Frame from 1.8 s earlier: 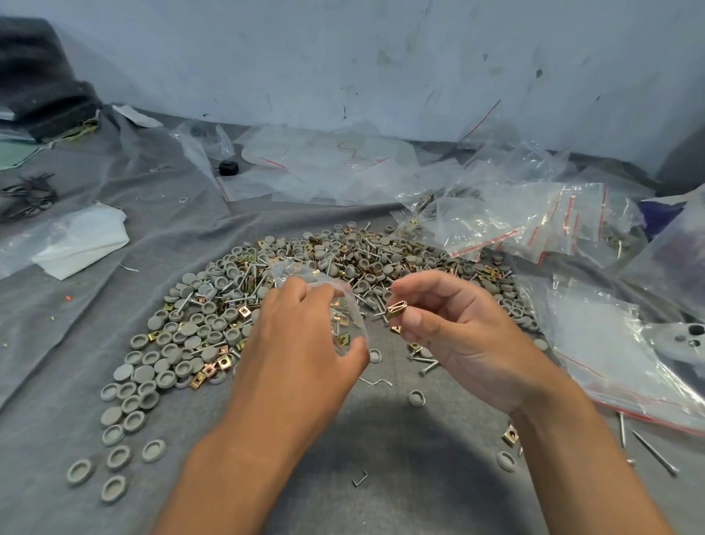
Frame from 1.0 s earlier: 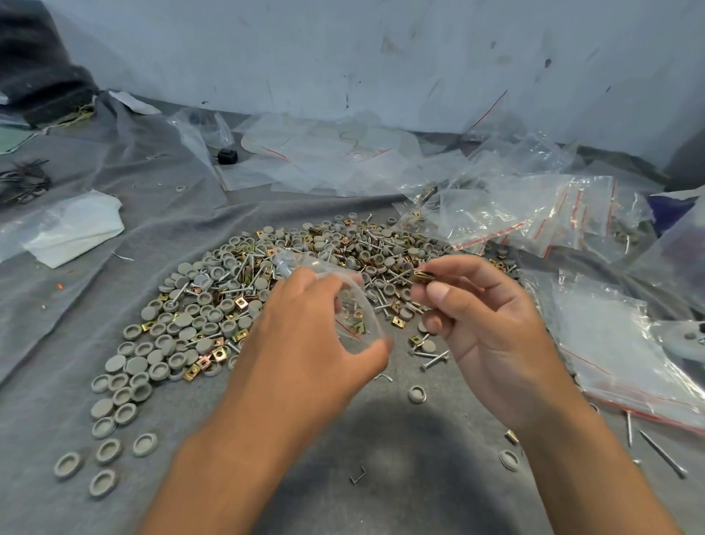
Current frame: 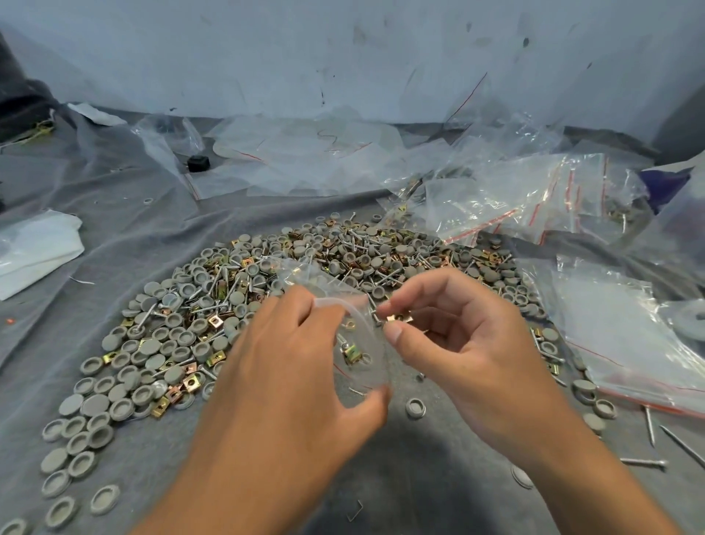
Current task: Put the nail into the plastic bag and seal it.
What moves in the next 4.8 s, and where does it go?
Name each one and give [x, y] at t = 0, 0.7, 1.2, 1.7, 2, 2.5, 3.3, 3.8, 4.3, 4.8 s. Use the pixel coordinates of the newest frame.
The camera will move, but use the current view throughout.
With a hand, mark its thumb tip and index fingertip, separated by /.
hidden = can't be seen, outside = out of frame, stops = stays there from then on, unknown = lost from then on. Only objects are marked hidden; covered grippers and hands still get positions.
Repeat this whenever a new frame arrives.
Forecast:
clear zip bag with red seal: [350, 334] [342, 331] [333, 335] [325, 319] [323, 329] [348, 361] [326, 369] [331, 355] [348, 313] [350, 322]
small brass clip nuts: [397, 319] hidden hidden hidden hidden hidden [342, 389] [350, 374] [382, 324] [387, 324]
left hand: [399, 399]/[380, 303] [392, 412]/[377, 313] [379, 418]/[365, 317] [382, 432]/[388, 342] [390, 428]/[399, 347] [382, 422]/[380, 341] [363, 437]/[353, 371] [374, 385]/[372, 341] [371, 337]/[382, 327] [375, 337]/[379, 328]
right hand: [385, 328]/[389, 309] [375, 358]/[346, 360] [364, 368]/[365, 359] [351, 386]/[358, 377] [367, 439]/[376, 416] [359, 377]/[363, 374] [350, 378]/[345, 364] [359, 381]/[358, 368] [406, 327]/[408, 317] [396, 331]/[399, 327]

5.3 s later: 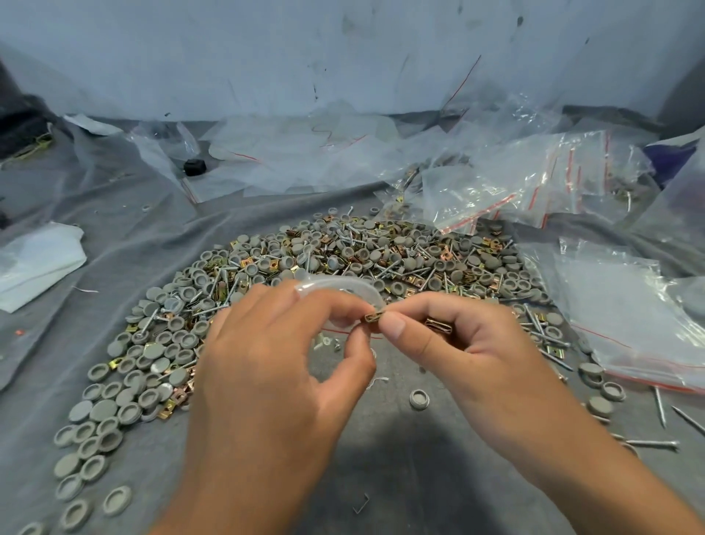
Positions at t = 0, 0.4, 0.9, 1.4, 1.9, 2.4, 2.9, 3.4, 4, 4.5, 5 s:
clear zip bag with red seal: [342, 309] [346, 301] [336, 311] [340, 307] [348, 317] [352, 316] [373, 325] [362, 327] stops
small brass clip nuts: [373, 318] [379, 312] [365, 324] [358, 325] [369, 336] [380, 312] [412, 285] [399, 298] hidden hidden hidden
small metal nail: hidden hidden hidden hidden hidden hidden hidden hidden hidden [406, 344] [370, 299]
left hand: [368, 331]/[370, 318] [379, 329]/[380, 320] [359, 342]/[362, 326] [370, 329]/[357, 341] [373, 349]/[365, 348] [363, 332]/[369, 327] [359, 312]/[375, 315] [408, 323]/[391, 303] [386, 342]/[386, 303] [366, 336]/[377, 298] [375, 344]/[376, 296]
right hand: [384, 323]/[368, 330] [382, 323]/[385, 314] [376, 330]/[382, 321] [362, 342]/[376, 331] [376, 349]/[389, 334] [390, 323]/[383, 307] [412, 305]/[389, 262] [410, 308]/[397, 284] [444, 267]/[443, 271] [403, 328]/[404, 327] [384, 297]/[366, 293]

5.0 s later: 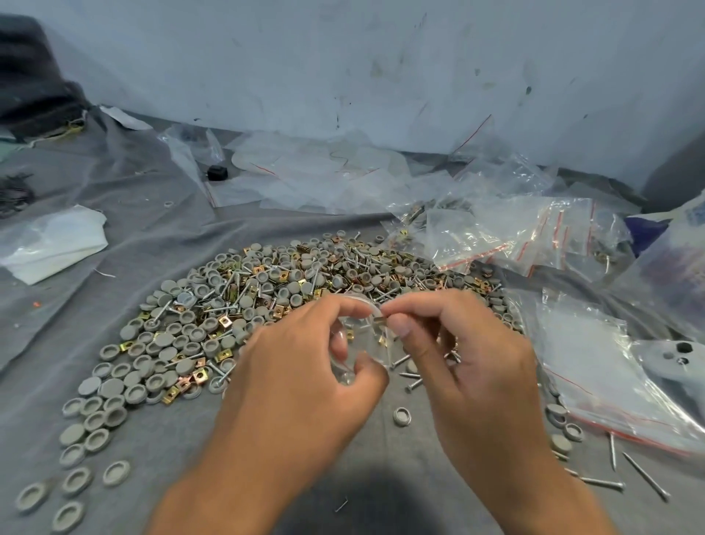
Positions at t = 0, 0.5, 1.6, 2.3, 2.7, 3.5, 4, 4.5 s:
clear zip bag with red seal: [366, 340] [365, 335] [363, 363] [402, 346] [377, 362] [375, 347] stops
left hand: [377, 358]/[381, 318] [357, 323]/[376, 310] [362, 302]/[334, 267] [400, 326]/[393, 311] [369, 309]/[371, 300] [352, 303]/[354, 292] [368, 312]/[362, 298] [364, 319]/[350, 288]
right hand: [391, 320]/[375, 314] [401, 326]/[397, 326] [417, 307]/[444, 270] [461, 287]/[455, 264] [428, 322]/[444, 275] [429, 316]/[442, 283] [411, 317]/[434, 275] [398, 325]/[423, 281]

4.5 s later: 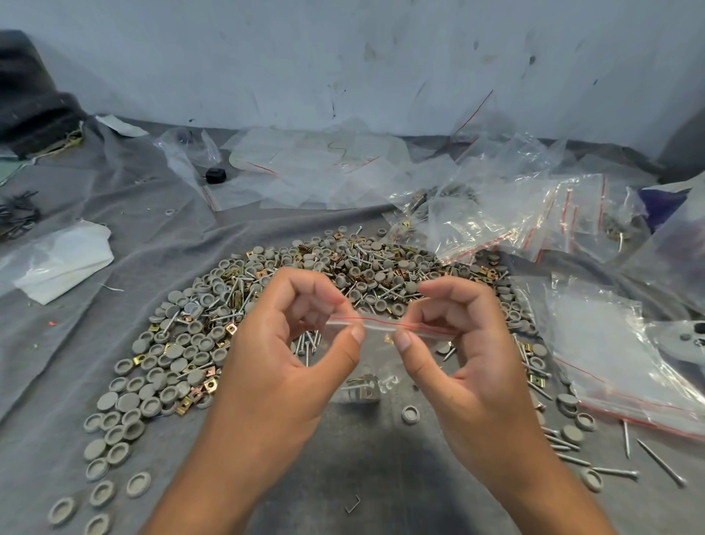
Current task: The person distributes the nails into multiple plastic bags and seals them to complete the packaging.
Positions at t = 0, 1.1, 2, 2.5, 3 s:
clear zip bag with red seal: [377, 362] [377, 362] [392, 375] [380, 206] [526, 216]
left hand: [362, 332]/[345, 302] [374, 319]/[322, 282] [376, 337]/[354, 291] [305, 275]/[294, 247] [295, 277]/[293, 256]
right hand: [397, 334]/[420, 288] [390, 327]/[425, 292] [425, 352]/[456, 315] [430, 136]/[426, 146] [564, 229]/[557, 238]

